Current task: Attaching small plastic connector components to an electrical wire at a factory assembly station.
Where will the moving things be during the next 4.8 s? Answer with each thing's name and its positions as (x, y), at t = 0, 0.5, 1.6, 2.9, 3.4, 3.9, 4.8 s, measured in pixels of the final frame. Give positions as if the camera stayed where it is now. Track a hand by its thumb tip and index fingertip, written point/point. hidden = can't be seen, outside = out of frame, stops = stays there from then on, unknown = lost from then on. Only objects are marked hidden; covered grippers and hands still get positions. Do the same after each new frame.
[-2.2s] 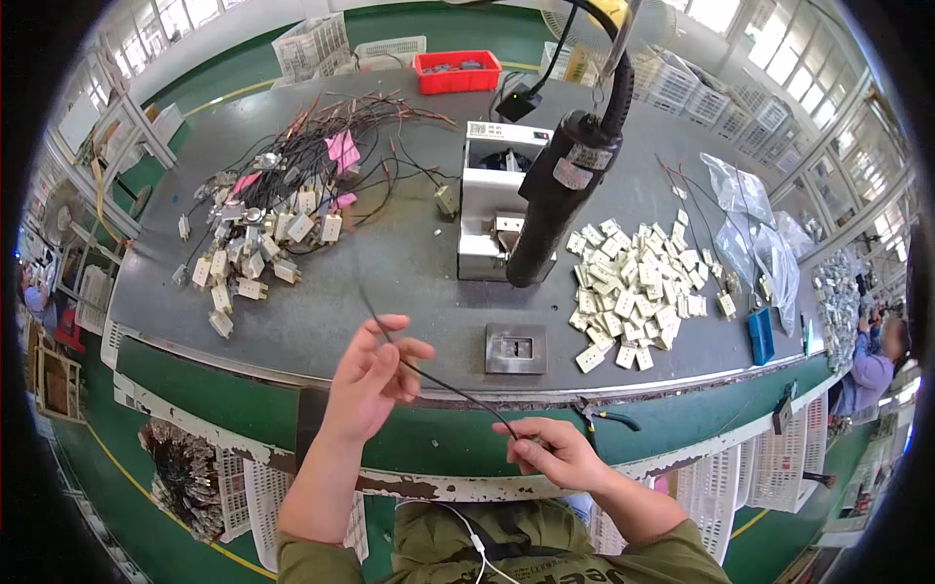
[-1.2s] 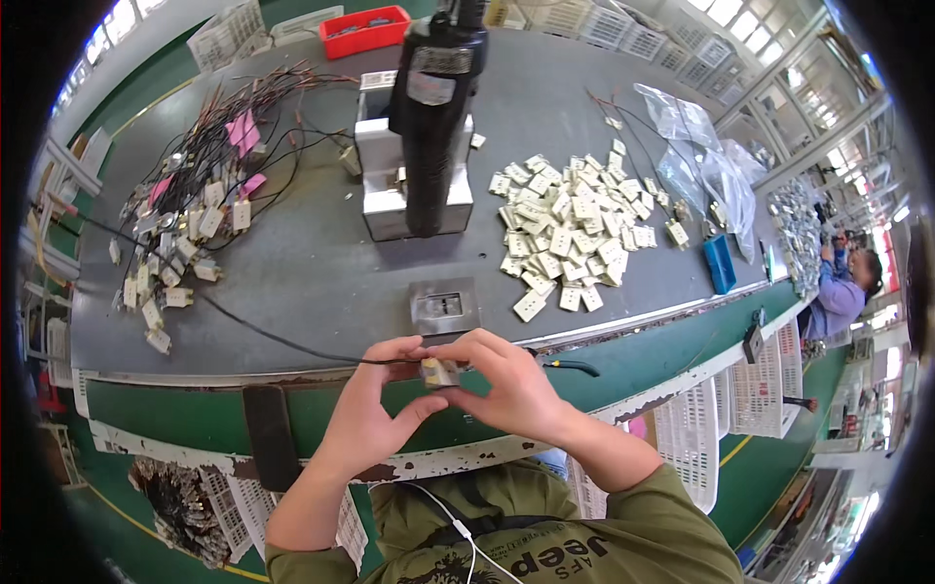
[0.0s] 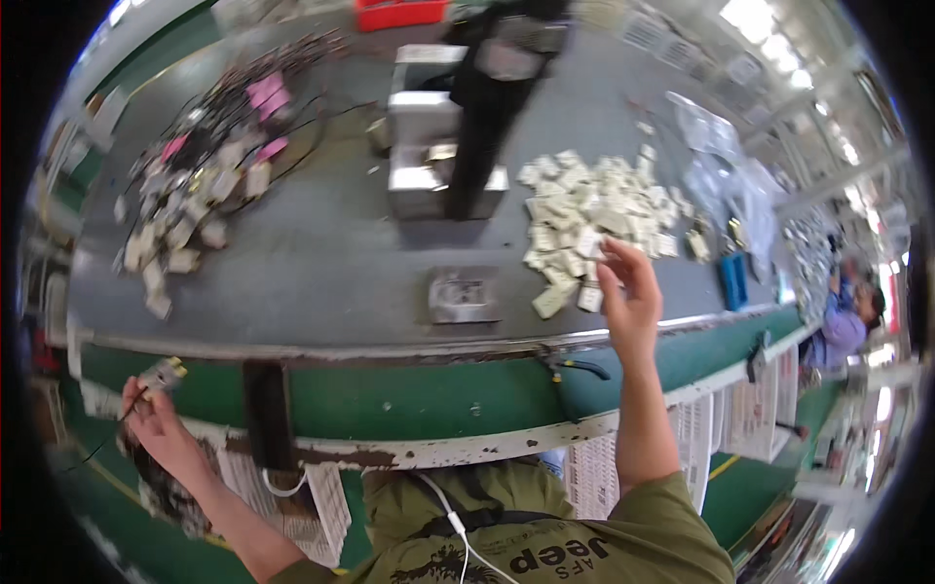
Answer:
metal connector with black wire: (380, 134) (380, 134) (386, 142) (545, 365) (456, 362) (447, 358) hidden
left hand: (152, 390)/(134, 377) (246, 484)/(248, 481) (394, 146)/(392, 115) (251, 262)/(271, 232) (454, 377)/(440, 320) (442, 376)/(438, 329) (199, 490)/(198, 491)
right hand: (601, 271)/(607, 245) (569, 301)/(568, 270) (550, 318)/(559, 345) (538, 363)/(522, 324) (463, 381)/(453, 338) (462, 377)/(455, 339) (604, 272)/(622, 233)

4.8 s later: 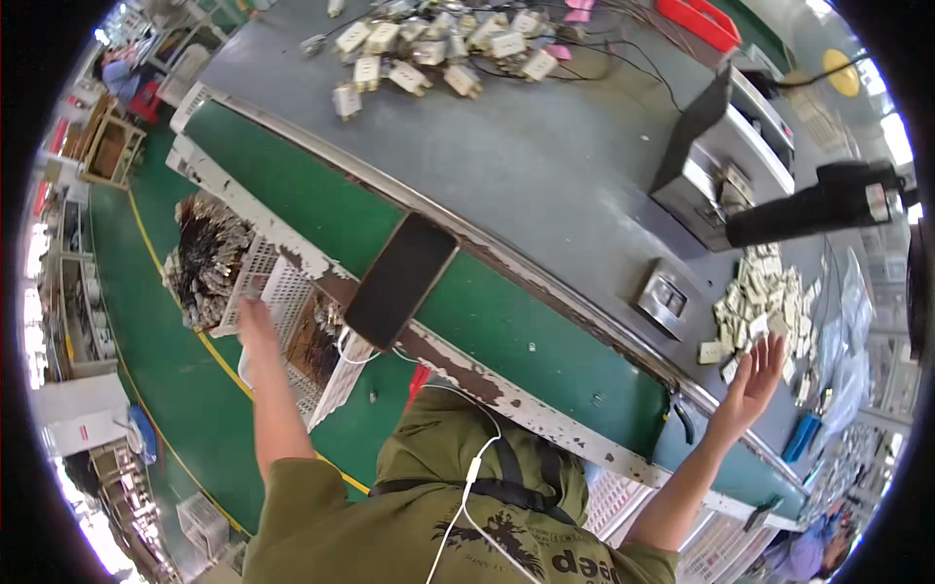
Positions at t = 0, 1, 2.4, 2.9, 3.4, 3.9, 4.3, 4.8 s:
metal connector with black wire: hidden hidden (601, 348) (598, 310) (575, 364) (478, 465) (484, 449) (637, 417)
left hand: (235, 300)/(233, 299) outside (593, 369)/(588, 344) (604, 329)/(620, 286) (584, 386)/(603, 340) (547, 222)/(576, 181) (625, 313)/(639, 286) (503, 123)/(559, 125)
right hand: (751, 356)/(780, 336) (716, 364)/(738, 345) (599, 386)/(617, 314) (606, 353)/(617, 302) (595, 380)/(605, 329) (531, 425)/(505, 429) (497, 411)/(477, 420) (591, 404)/(590, 387)

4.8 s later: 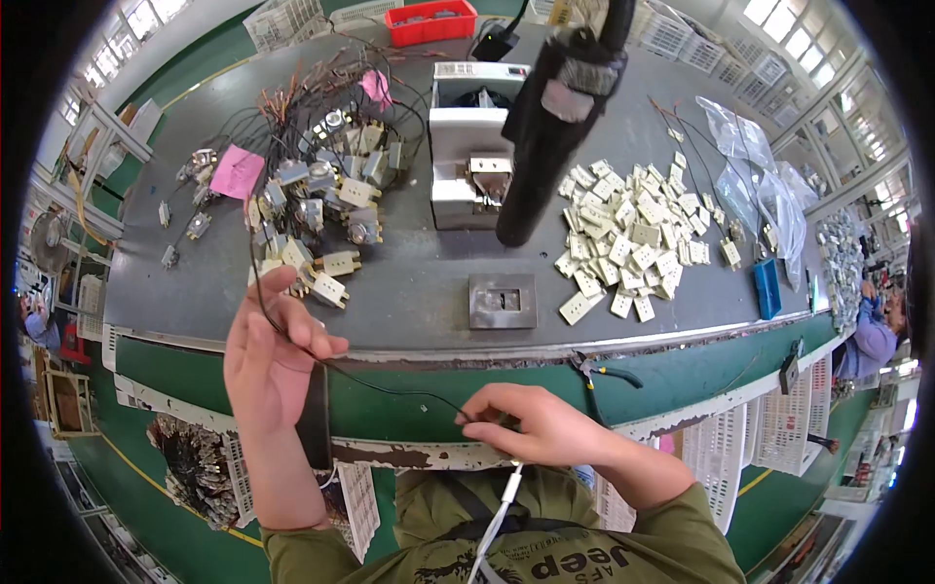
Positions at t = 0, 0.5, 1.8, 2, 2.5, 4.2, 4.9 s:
metal connector with black wire: (497, 426) hidden (464, 364) (461, 367) (346, 349) hidden hidden
left hand: (243, 310)/(283, 275) (173, 355)/(160, 292) (466, 384)/(454, 332) (462, 392)/(464, 341) (348, 364)/(324, 331) (302, 193)/(268, 165) (406, 321)/(376, 303)
right hand: (472, 432)/(468, 418) (424, 417)/(409, 418) (483, 386)/(474, 347) (480, 389)/(472, 353) (583, 312)/(595, 274) (562, 329)/(563, 286) (432, 327)/(415, 293)

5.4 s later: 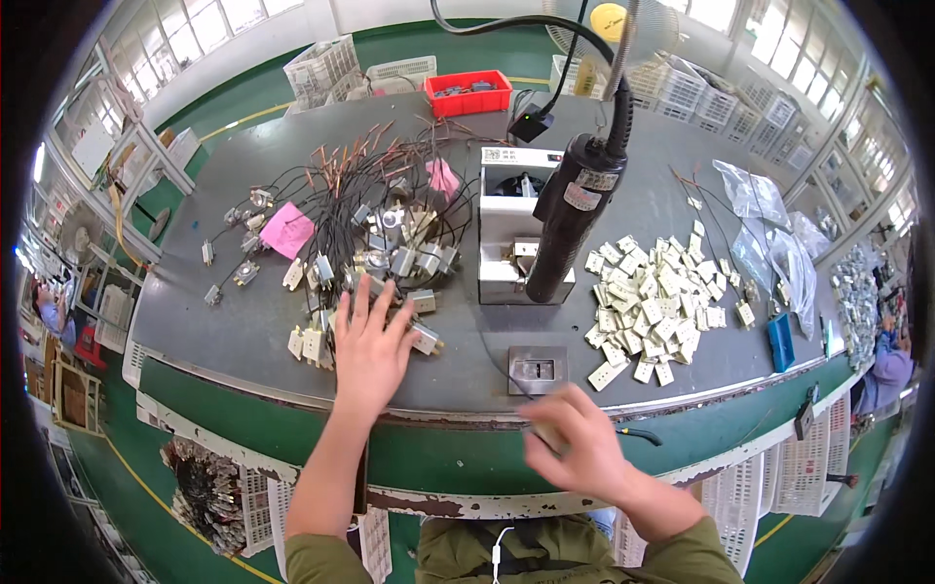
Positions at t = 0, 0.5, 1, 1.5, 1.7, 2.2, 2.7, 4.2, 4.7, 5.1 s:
metal connector with black wire: (549, 434) (607, 451) (552, 416) (531, 417) (528, 414) (530, 426) (525, 415) (325, 513) hidden hidden
left hand: (415, 334)/(409, 304) (364, 324)/(385, 287) (478, 404)/(475, 354) (517, 437)/(521, 394) (520, 431)/(522, 392) (516, 442)/(518, 410) (514, 434)/(517, 398) (314, 516)/(323, 517) (265, 386)/(242, 370) (375, 296)/(363, 277)
right hand: (534, 434)/(528, 408) (593, 463)/(581, 436) (550, 432)/(552, 397) (539, 434)/(535, 401) (540, 433)/(535, 401) (547, 439)/(542, 406) (539, 436)/(531, 396) (654, 347)/(668, 312) (640, 364)/(650, 329) (599, 396)/(601, 361)

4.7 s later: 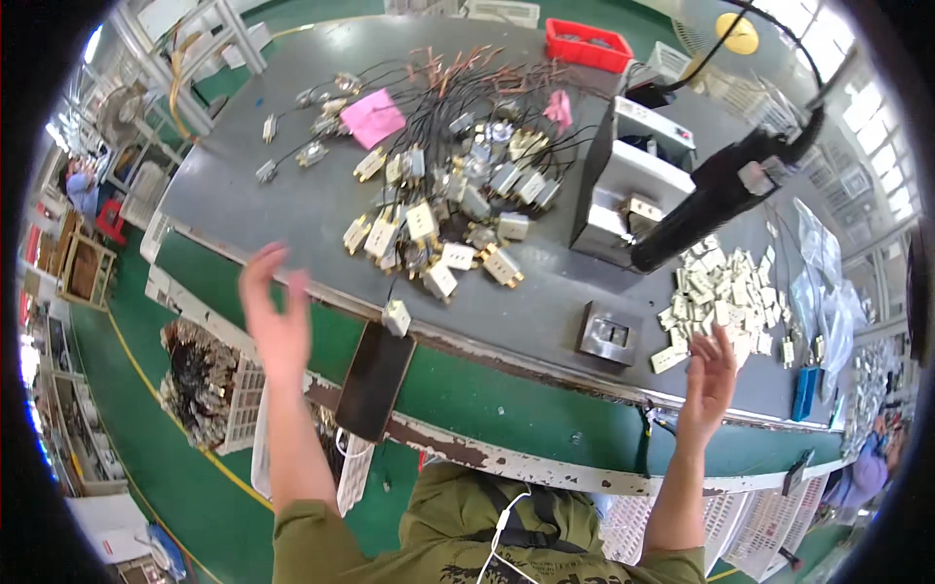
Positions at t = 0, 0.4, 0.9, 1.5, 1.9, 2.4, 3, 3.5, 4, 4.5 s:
metal connector with black wire: hidden hidden (432, 193) (424, 279) (535, 343) (602, 434) (735, 457) (617, 394) (591, 395) (566, 392)
left hand: (301, 281)/(278, 259) (465, 208)/(456, 184) (430, 205)/(425, 165) (427, 283)/(439, 261) (522, 390)/(531, 340) (424, 252)/(437, 209) (492, 327)/(494, 296) (510, 336)/(525, 282) (589, 415)/(603, 346) (558, 408)/(548, 361)
right hand: (699, 360)/(718, 329) (655, 380)/(671, 345) (611, 391)/(613, 366) (586, 396)/(585, 368) (523, 356)/(510, 315) (591, 435)/(590, 420) (720, 471)/(726, 426) (598, 409)/(612, 369) (596, 416)/(599, 376) (603, 412)/(617, 373)

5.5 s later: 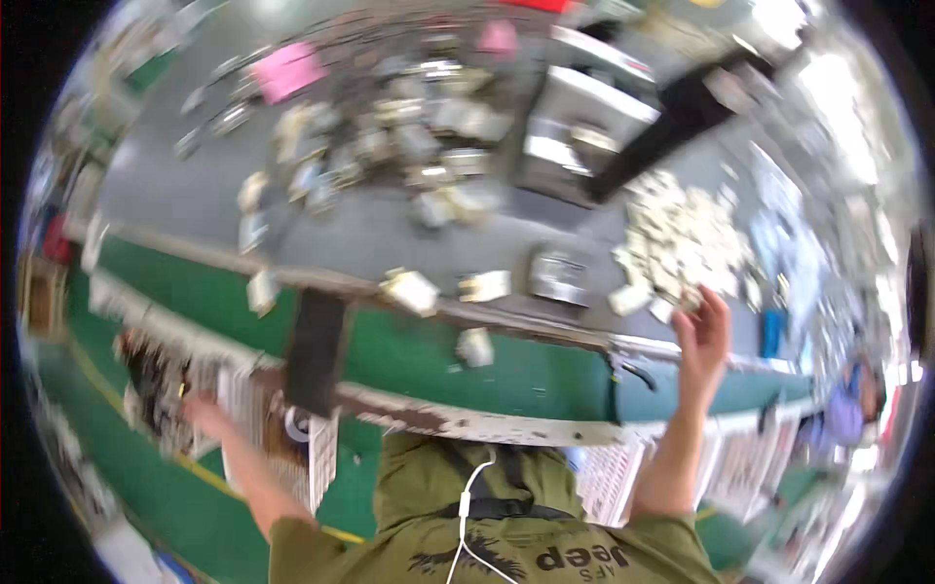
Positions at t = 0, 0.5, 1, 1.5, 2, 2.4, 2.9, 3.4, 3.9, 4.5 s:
metal connector with black wire: (486, 286) (486, 286) (489, 342) (624, 353) (530, 333) (515, 339) (281, 273) (279, 428) (198, 380) hidden
left hand: (221, 387)/(217, 383) (409, 253)/(391, 205) (458, 249)/(455, 226) (313, 204)/(319, 164) (521, 358)/(538, 297) (517, 358)/(541, 309) (271, 289)/(248, 249) (266, 420)/(268, 420) (205, 374)/(202, 375) (292, 247)/(279, 223)
right hand: (679, 315)/(700, 285) (708, 288)/(737, 262) (494, 370)/(496, 316) (598, 370)/(598, 330) (549, 358)/(554, 317) (539, 362)/(549, 324) (701, 271)/(733, 248) (700, 295)/(719, 268) (677, 305)/(691, 277) (627, 330)/(633, 297)

